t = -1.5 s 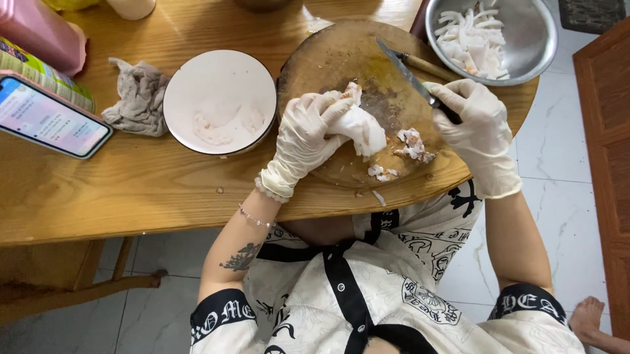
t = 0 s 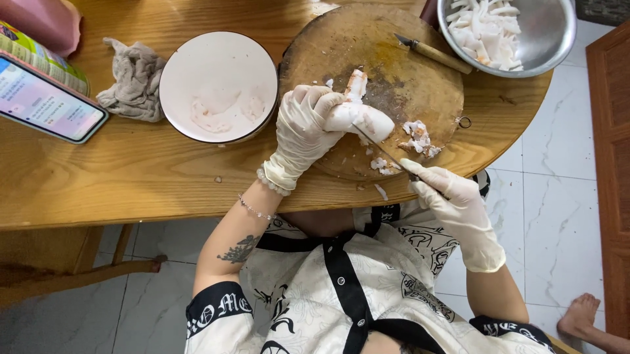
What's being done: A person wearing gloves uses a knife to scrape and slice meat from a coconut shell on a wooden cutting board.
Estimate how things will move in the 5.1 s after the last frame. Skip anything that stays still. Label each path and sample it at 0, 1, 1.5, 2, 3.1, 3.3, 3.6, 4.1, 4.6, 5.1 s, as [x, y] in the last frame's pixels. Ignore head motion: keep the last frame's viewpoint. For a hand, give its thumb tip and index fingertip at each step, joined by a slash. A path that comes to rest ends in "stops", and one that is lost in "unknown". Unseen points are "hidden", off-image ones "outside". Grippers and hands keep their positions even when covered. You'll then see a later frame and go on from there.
black-handled kitchen knife: [399, 163] [416, 159] [421, 161] [432, 167] [412, 172] [414, 170] [406, 169] [407, 172] [401, 170] [346, 173]
large piece of white coconut meat: [356, 119] [356, 120] [359, 124] [361, 132] [305, 99] [307, 95] [319, 101] [330, 109] [319, 116] [325, 126]
left hand: [346, 121]/[343, 101] [344, 117]/[340, 102] [345, 115]/[340, 104] [351, 122]/[342, 109] [284, 75]/[315, 66] [274, 79]/[309, 61] [293, 78]/[308, 61] [340, 109]/[328, 109] [323, 96]/[321, 81] [318, 90]/[326, 86]
right hand: [415, 185]/[409, 167] [419, 176]/[417, 160] [429, 180]/[426, 162] [434, 182]/[431, 163] [408, 192]/[405, 180] [411, 193]/[409, 179] [408, 188]/[400, 170] [410, 192]/[403, 176] [399, 194]/[392, 171] [346, 193]/[336, 174]

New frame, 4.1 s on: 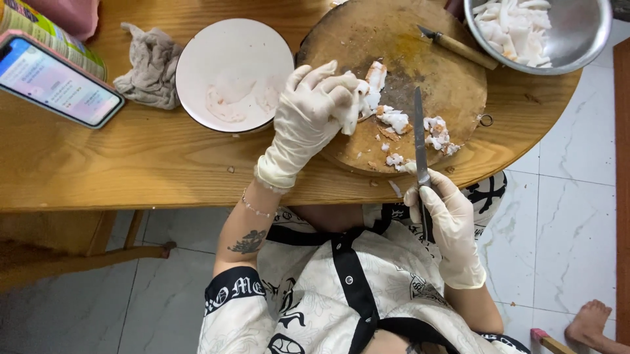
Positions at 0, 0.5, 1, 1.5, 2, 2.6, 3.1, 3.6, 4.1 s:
black-handled kitchen knife: [422, 169] [416, 166] [359, 168] [366, 163] [390, 166] [381, 158] [381, 161] [382, 154] [375, 154]
large piece of white coconut meat: [346, 101] [335, 107] [340, 118] [345, 126] [360, 123] [360, 122] [361, 124] stops
left hand: [356, 102]/[344, 101] [340, 87]/[339, 71] [335, 81]/[343, 77] [364, 121]/[361, 98] [361, 113]/[357, 107] [356, 119]/[359, 112] stops
right hand: [424, 189]/[417, 173] [412, 191]/[406, 167] [359, 187]/[349, 168] [366, 184]/[359, 163] [384, 196]/[396, 162] [379, 184]/[393, 154] [376, 185]/[392, 159] [377, 180]/[394, 153] [371, 180]/[386, 153]

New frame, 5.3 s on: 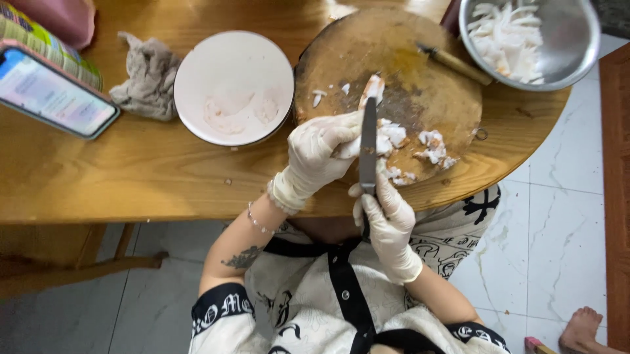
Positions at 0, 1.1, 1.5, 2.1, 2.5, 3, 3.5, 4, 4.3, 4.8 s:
black-handled kitchen knife: [367, 173] [372, 172] [364, 175] [362, 185] [458, 172] [471, 151] [491, 185] [487, 194] [411, 180] [358, 187]
large piece of white coconut meat: [353, 147] [361, 142] [373, 141] [370, 139] [365, 132] [367, 132] [368, 133] [356, 137] [345, 142] [334, 131]
left hand: [357, 127]/[361, 130] [365, 136]/[367, 132] [356, 132]/[360, 129] [372, 134]/[365, 121] [364, 124]/[358, 122] [364, 122]/[358, 119] [369, 125]/[355, 121] [358, 119]/[345, 120] [348, 105]/[332, 104] [329, 91]/[327, 85]
right hand: [364, 198]/[377, 170] [370, 197]/[379, 168] [363, 200]/[375, 172] [367, 210]/[373, 176] [448, 189]/[462, 166] [476, 176]/[473, 160] [493, 213]/[497, 195] [479, 211]/[493, 187] [414, 198]/[424, 160] [365, 202]/[369, 162]

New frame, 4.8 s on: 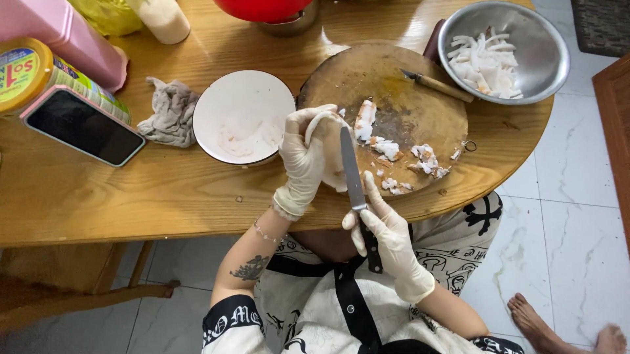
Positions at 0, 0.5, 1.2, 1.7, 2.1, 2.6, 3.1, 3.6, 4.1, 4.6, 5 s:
black-handled kitchen knife: [357, 199] [362, 198] [366, 194] [348, 201] [359, 201] [378, 187] [375, 184] [376, 182] [379, 195] stops
large piece of white coconut meat: [331, 148] [336, 160] [344, 164] [349, 149] [357, 155] [353, 164] [352, 170] stops
left hand: [325, 114]/[323, 109] [340, 144]/[335, 142] [332, 144]/[349, 135] [331, 137]/[335, 123] [335, 143]/[338, 130] [351, 147]/[360, 127] [355, 157]/[353, 138] stops
right hand: [364, 212]/[366, 175] [367, 210]/[367, 179] [370, 208]/[368, 182] [352, 217]/[349, 190] [361, 216]/[358, 189] [379, 205]/[385, 174] [379, 203]/[384, 171] [380, 202]/[384, 171] [382, 213]/[385, 180] stops

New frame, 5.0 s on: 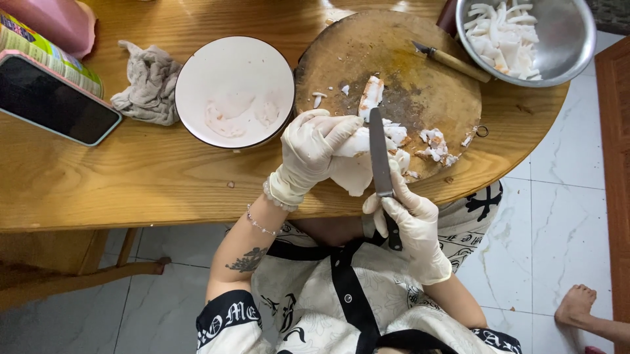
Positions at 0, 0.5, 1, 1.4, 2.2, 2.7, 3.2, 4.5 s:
black-handled kitchen knife: [383, 180] [378, 182] [374, 182] [377, 180] [375, 177] [369, 182] [367, 181] [474, 159]
large piece of white coconut meat: [356, 157] [356, 158] [353, 161] [353, 163] [353, 164] [350, 166] [348, 167] [355, 147]
left hand: [360, 144]/[358, 122] [356, 138]/[362, 118] [361, 141]/[361, 121] [361, 143]/[359, 124] [360, 143]/[359, 124] [361, 140]/[359, 124] [357, 138]/[358, 122] [347, 116]/[339, 104]
right hand: [386, 201]/[393, 169] [381, 200]/[388, 168] [376, 200]/[385, 168] [378, 200]/[388, 168] [376, 199]/[386, 168] [372, 203]/[381, 173] [369, 201]/[376, 171] [477, 179]/[478, 162]

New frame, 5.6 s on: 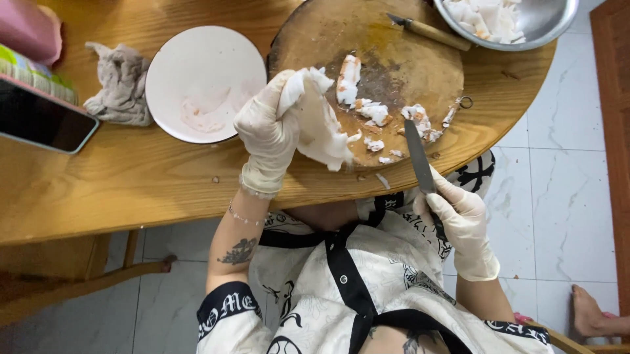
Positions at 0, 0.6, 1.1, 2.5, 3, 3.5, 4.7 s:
black-handled kitchen knife: [425, 181] [417, 185] [422, 180] [415, 181] [408, 187] [402, 189] [358, 184]
large piece of white coconut meat: [317, 120] [323, 109] [331, 119] [320, 130] [318, 133] [318, 138] [326, 126]
left hand: [300, 87]/[288, 71] [287, 74]/[290, 61] [296, 87]/[308, 73] [320, 166]/[309, 139] [330, 168]/[300, 147] [328, 162]/[308, 146] [316, 148]/[306, 130]
right hand: [431, 197]/[428, 164] [421, 199]/[417, 169] [425, 193]/[421, 167] [417, 193]/[413, 168] [410, 199]/[405, 175] [406, 204]/[401, 176] [363, 197]/[359, 167]

